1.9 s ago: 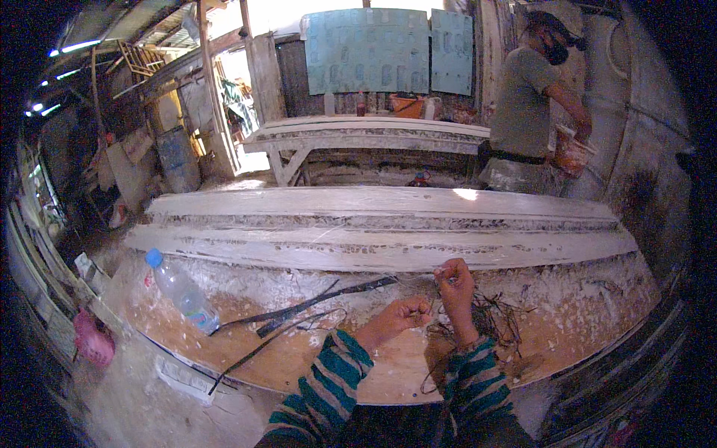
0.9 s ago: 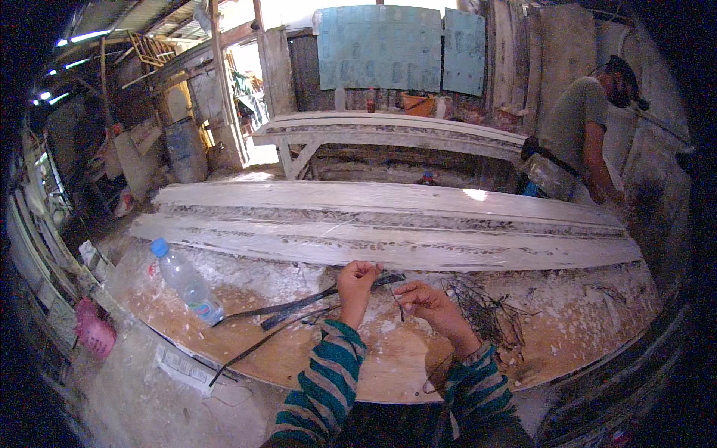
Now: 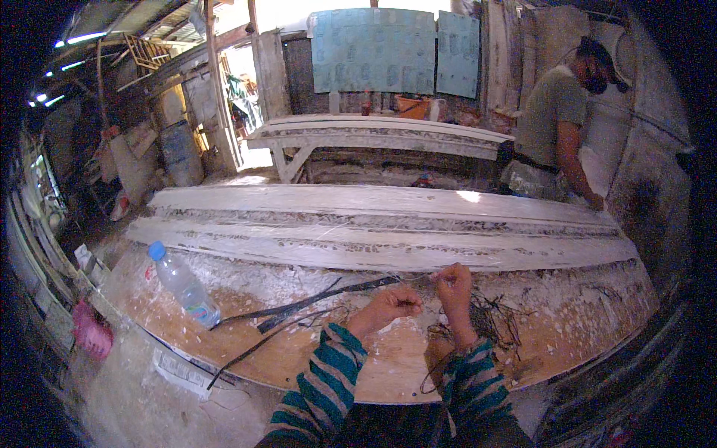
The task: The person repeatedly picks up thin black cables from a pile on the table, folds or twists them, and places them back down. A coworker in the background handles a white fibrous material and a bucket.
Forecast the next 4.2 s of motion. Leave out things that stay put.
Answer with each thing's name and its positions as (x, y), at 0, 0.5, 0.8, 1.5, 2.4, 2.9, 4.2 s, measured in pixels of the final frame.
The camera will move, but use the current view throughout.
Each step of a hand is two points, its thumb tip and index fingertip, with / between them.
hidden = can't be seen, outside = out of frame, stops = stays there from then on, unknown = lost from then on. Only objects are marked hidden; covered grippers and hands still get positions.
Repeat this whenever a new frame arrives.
long black plastic strip: (266, 340) (266, 340) (266, 340) (266, 340) (264, 330) (273, 316) (390, 288)
thin black strand: (428, 288) (435, 294) (413, 274) (407, 307) hidden hidden hidden
left hand: (420, 311)/(420, 308) (431, 319)/(432, 319) (389, 274)/(390, 275) (369, 264)/(369, 264) (287, 326)/(284, 319) (267, 318)/(260, 317) (387, 279)/(387, 280)
right hand: (436, 275)/(444, 277) (437, 276)/(438, 272) (434, 278)/(434, 278) (420, 299)/(414, 301) (407, 293)/(397, 300) (443, 276)/(444, 273) (413, 279)/(414, 276)

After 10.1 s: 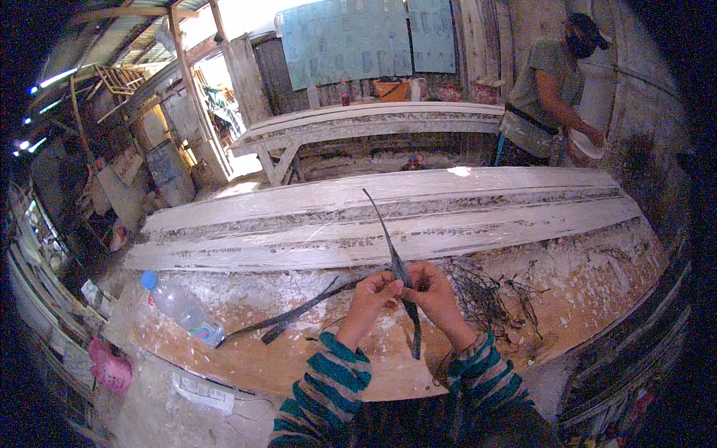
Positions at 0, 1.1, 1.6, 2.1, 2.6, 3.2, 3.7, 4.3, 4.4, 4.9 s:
long black plastic strip: (402, 278) (396, 279) (394, 276) (395, 276) (400, 277) (397, 278) (392, 277) (401, 269) (397, 263) (390, 254)
left hand: (398, 281)/(399, 284) (397, 282)/(393, 279) (395, 281)/(393, 275) (394, 282)/(394, 274) (398, 286)/(397, 275) (394, 282)/(393, 273) (390, 277)/(387, 267) (399, 286)/(392, 266) (397, 283)/(390, 265) (395, 282)/(391, 272)

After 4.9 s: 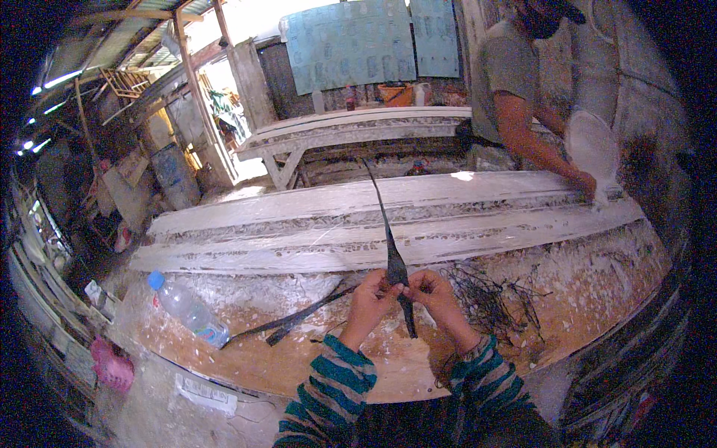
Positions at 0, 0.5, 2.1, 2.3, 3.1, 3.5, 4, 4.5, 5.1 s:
long black plastic strip: (394, 258) (406, 259) (379, 249) (381, 251) (377, 253) (402, 254) (397, 256) (408, 263) (397, 296)
right hand: (405, 292)/(410, 287) (410, 286)/(413, 287) (407, 289)/(408, 282) (404, 293)/(405, 284) (414, 284)/(414, 272) (413, 287)/(414, 272) (410, 292)/(410, 277) (407, 291)/(415, 295) (402, 306)/(409, 313)

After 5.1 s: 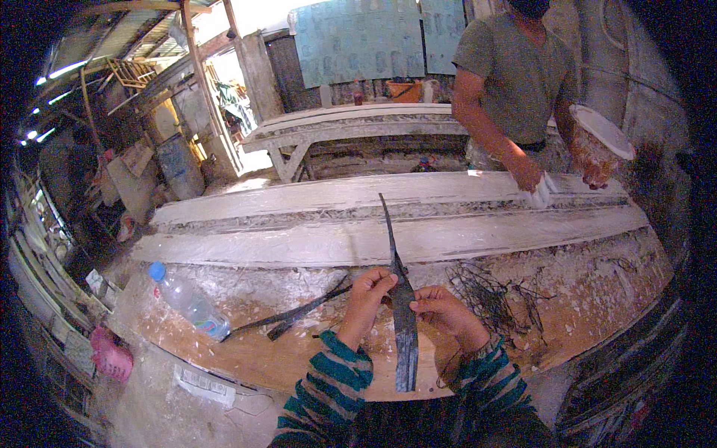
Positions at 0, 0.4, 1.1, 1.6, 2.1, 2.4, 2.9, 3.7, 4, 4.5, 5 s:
long black plastic strip: (402, 293) (412, 298) (404, 301) (415, 303) (413, 307) (409, 311) (416, 311) (409, 316) (413, 317) (386, 279) (371, 280)
left hand: (394, 275)/(394, 281) (407, 287)/(405, 291) (401, 280)/(398, 285) (408, 284)/(407, 291) (406, 283)/(407, 287) (406, 283)/(399, 282) (395, 279)/(399, 280) (403, 279)/(402, 288) (408, 283)/(404, 290) (375, 263)/(371, 270) (345, 253)/(343, 258)
right hand: (407, 304)/(413, 311) (414, 285)/(418, 279) (411, 290)/(415, 294) (418, 279)/(417, 279) (421, 281)/(423, 285) (409, 291)/(413, 295) (412, 291)/(415, 293) (416, 283)/(419, 288) (420, 279)/(422, 286) (421, 315)/(417, 310) (443, 369)/(439, 359)

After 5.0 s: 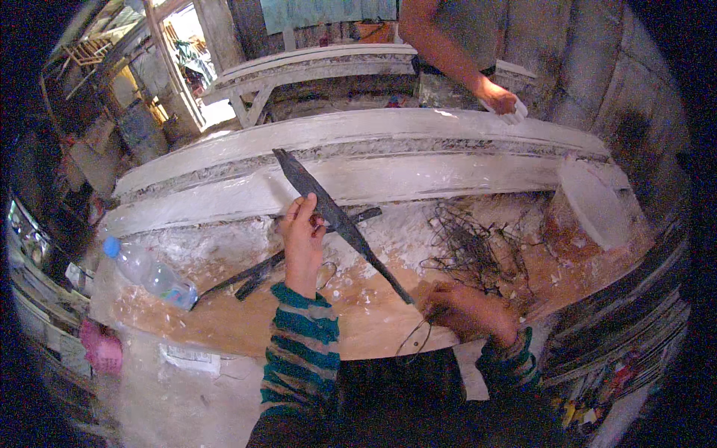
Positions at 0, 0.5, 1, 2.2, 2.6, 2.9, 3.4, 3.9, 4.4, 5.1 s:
long black plastic strip: (342, 224) (362, 226) (372, 228) (382, 221) (381, 221) (382, 224) (379, 225) (252, 224) (235, 226) (385, 219)
looped thin black strand: (417, 335) (482, 268) hidden hidden hidden hidden hidden hidden hidden hidden
narrow black plastic sliver: hidden hidden hidden hidden hidden hidden hidden (353, 248) (386, 263) (405, 298)
left hand: (311, 195)/(309, 201) (348, 203)/(344, 212) (362, 210)/(358, 218) (382, 231)/(376, 235) (382, 233)/(372, 236) (383, 232)/(382, 227) (383, 228)/(385, 228) (241, 224)/(256, 213) (239, 214)/(247, 215) (387, 230)/(384, 224)
right hand: (428, 321)/(423, 310) (486, 263)/(486, 246) (380, 238)/(385, 241) (391, 229)/(393, 230) (390, 231)/(393, 232) (389, 235)/(395, 236) (391, 229)/(395, 231) (383, 267)/(388, 262) (397, 264)/(399, 256) (390, 228)/(393, 233)

